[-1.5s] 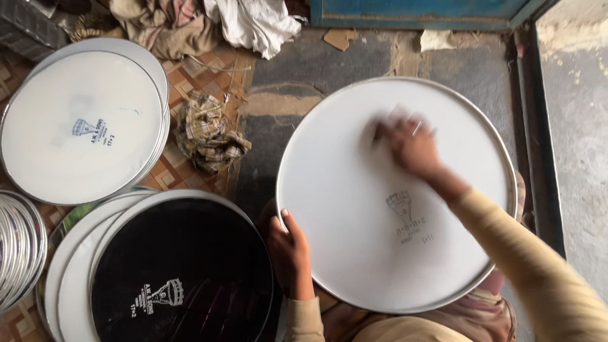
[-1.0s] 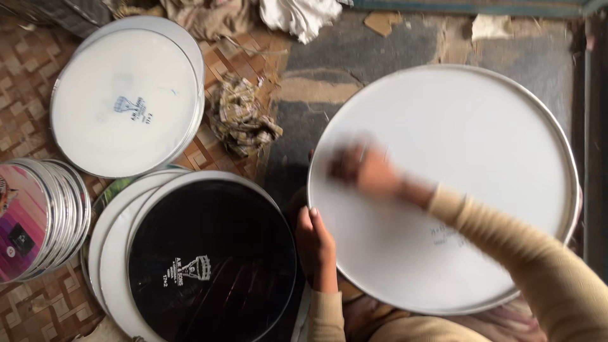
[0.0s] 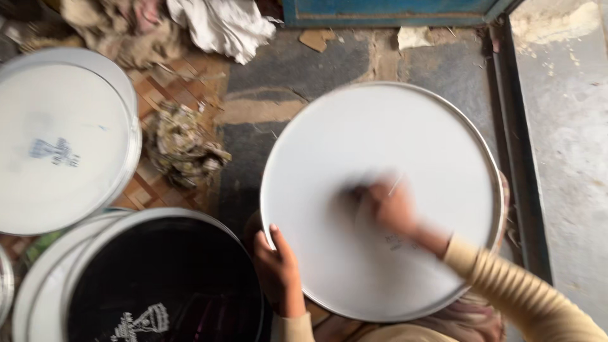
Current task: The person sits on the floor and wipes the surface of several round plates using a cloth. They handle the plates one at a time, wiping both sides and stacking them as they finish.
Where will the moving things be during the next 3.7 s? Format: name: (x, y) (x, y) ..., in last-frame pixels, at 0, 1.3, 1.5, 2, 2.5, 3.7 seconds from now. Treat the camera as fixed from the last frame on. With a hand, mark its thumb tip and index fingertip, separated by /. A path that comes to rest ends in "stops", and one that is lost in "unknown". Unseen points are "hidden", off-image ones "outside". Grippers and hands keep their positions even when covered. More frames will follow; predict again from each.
white round plate with metal rim: (382, 201) (378, 200) (377, 195) (380, 201) (378, 208) (66, 137)
small gray wiping cloth: (359, 198) (427, 186) (395, 293) (405, 275) (398, 171) (403, 221)
left hand: (273, 223)/(278, 237) (281, 222)/(269, 233) (280, 220)/(267, 234) (281, 221)/(268, 234) (280, 224)/(269, 237) (96, 177)/(88, 177)
right hand: (374, 200)/(368, 190) (434, 199)/(427, 186) (404, 303)/(390, 294) (420, 273)/(406, 262) (404, 183)/(387, 173) (415, 229)/(402, 215)

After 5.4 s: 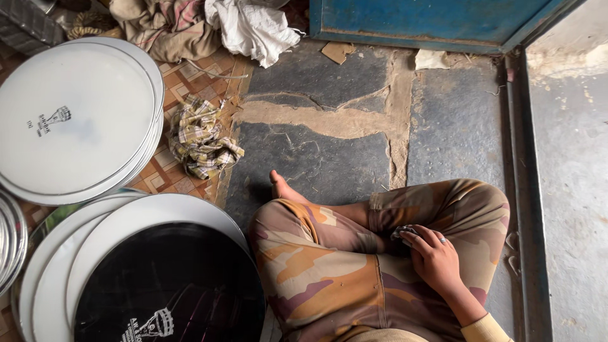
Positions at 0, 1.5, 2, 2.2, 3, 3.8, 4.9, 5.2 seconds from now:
black round plate with white logo: hidden (364, 202) (382, 198) (381, 197) (386, 195) (394, 202) (384, 210) (399, 209)
small gray wiping cloth: (405, 236) (411, 220) (377, 194) (373, 192) (335, 231) (323, 136) (469, 200) (411, 295)
right hand: (412, 245)/(402, 230) (422, 233)/(412, 197) (388, 196)/(381, 185) (387, 198)/(386, 177) (351, 236)/(342, 231) (329, 156)/(322, 149) (470, 213)/(470, 202) (435, 309)/(427, 299)

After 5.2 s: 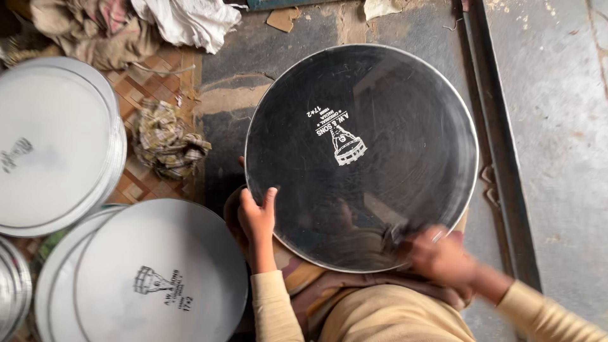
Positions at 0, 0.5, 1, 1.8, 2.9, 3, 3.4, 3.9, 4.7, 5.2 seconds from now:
black round plate with white logo: (361, 158) (362, 157) (359, 161) (363, 162) (368, 160) (370, 165) (365, 169) (365, 171) (363, 161) (361, 157)
small gray wiping cloth: (401, 239) (393, 247) (349, 179) (295, 217) (268, 91) (304, 62) (280, 208) (295, 234) (449, 173) (373, 99)
left hand: (272, 190)/(259, 194) (275, 190)/(260, 193) (268, 192)/(260, 197) (257, 194)/(261, 195) (284, 199)/(260, 191) (283, 197)/(258, 188) (264, 204)/(253, 187) (266, 205)/(255, 186) (279, 194)/(256, 188) (275, 191)/(253, 186)
right hand: (425, 247)/(417, 239) (415, 254)/(399, 247) (370, 189)/(366, 185) (313, 222)/(307, 218) (282, 112)/(272, 106) (298, 75)/(293, 70) (293, 218)/(273, 211) (312, 235)/(294, 230) (459, 185)/(452, 172) (382, 123)/(374, 113)

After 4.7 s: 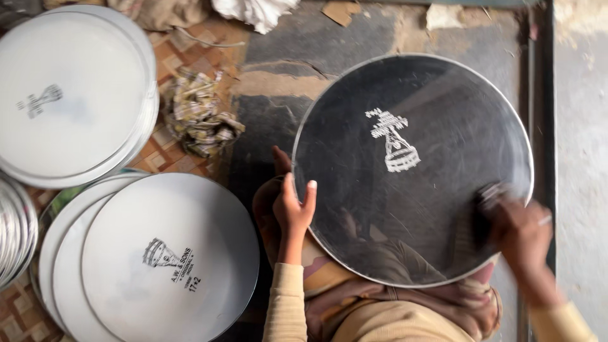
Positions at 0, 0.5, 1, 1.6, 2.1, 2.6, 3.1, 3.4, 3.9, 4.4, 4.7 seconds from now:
black round plate with white logo: (412, 170) (408, 164) (387, 178) (53, 140) (41, 127) (54, 105) stops
white round plate with black logo: (169, 260) (169, 260) (169, 260) (169, 260) (169, 260) (169, 260) (155, 267) (176, 238) (395, 179) (425, 150) (412, 148)
small gray wiping cloth: (490, 199) (430, 108) (355, 279) (454, 205) (453, 203) (458, 191) (444, 189) (471, 204) (495, 276) (390, 186) (402, 138)
left hand: (312, 184)/(289, 173) (308, 181)/(286, 171) (285, 211)/(280, 208) (105, 200)/(96, 205) (108, 175)/(73, 177) (227, 295)/(214, 312) (215, 310)/(221, 301) (195, 299)/(199, 289) (254, 237)/(257, 226) (296, 141)/(297, 153) (298, 138)/(304, 147)
right hand: (498, 214)/(494, 200) (434, 134)/(428, 122) (377, 288)/(360, 277) (460, 219)/(454, 203) (460, 217)/(457, 205) (461, 202)/(460, 193) (449, 207)/(447, 199) (476, 217)/(478, 214) (489, 281)/(501, 273) (413, 198)/(395, 183) (413, 157)/(401, 145)

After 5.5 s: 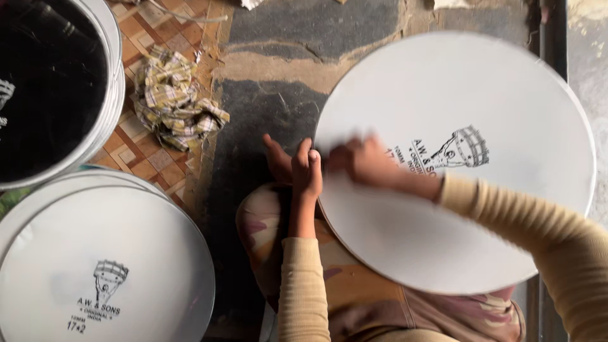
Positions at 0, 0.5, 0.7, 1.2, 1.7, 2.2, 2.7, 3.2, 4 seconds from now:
white round plate with black logo: (454, 162) (462, 167) (468, 156) (469, 166) (478, 180) (477, 178) (466, 185) (481, 169) (472, 165)
small gray wiping cloth: (334, 160) (361, 173) (422, 72) (367, 250) (494, 104) (355, 84) (540, 207) (599, 180) (591, 191)
left hand: (312, 150)/(315, 152) (319, 143)/(309, 148) (319, 142)/(315, 147) (318, 141)/(315, 146) (322, 154)/(315, 152) (329, 155)/(326, 159) (339, 145)/(329, 147) (338, 152)/(318, 144) (345, 154)/(322, 142)
right hand: (348, 154)/(334, 149) (387, 164)/(369, 164) (445, 90)/(423, 85) (399, 237)/(377, 231) (491, 151)/(472, 148) (375, 98)/(357, 96) (541, 229)/(535, 215) (598, 206)/(594, 190) (602, 213)/(595, 195)

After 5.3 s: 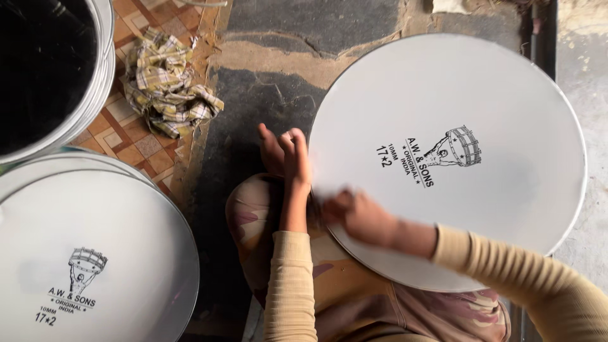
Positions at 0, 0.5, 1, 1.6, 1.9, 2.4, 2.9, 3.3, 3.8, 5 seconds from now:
white round plate with black logo: (447, 162) (453, 161) (449, 160) (440, 168) (445, 162) (446, 178) (454, 174) (459, 177) (449, 175) (211, 94)
small gray wiping cloth: (328, 206) (438, 249) (361, 180) (421, 74) (329, 170) (488, 149) (515, 101) (341, 198) (377, 234) (417, 233)
left hand: (296, 134)/(299, 134) (324, 136)/(315, 150) (333, 139)/(314, 152) (329, 152)/(314, 155) (316, 145)/(309, 142) (336, 154)/(319, 160) (335, 153)/(320, 160) (331, 153)/(318, 158) (327, 151)/(314, 159) (153, 215)/(156, 205)
right hand: (338, 218)/(322, 211) (467, 264)/(449, 244) (379, 212)/(380, 182) (397, 118)/(418, 77) (326, 201)/(321, 165) (455, 183)/(475, 154) (483, 141)/(504, 108) (359, 226)/(351, 190) (396, 254)/(386, 220) (425, 255)/(419, 231)

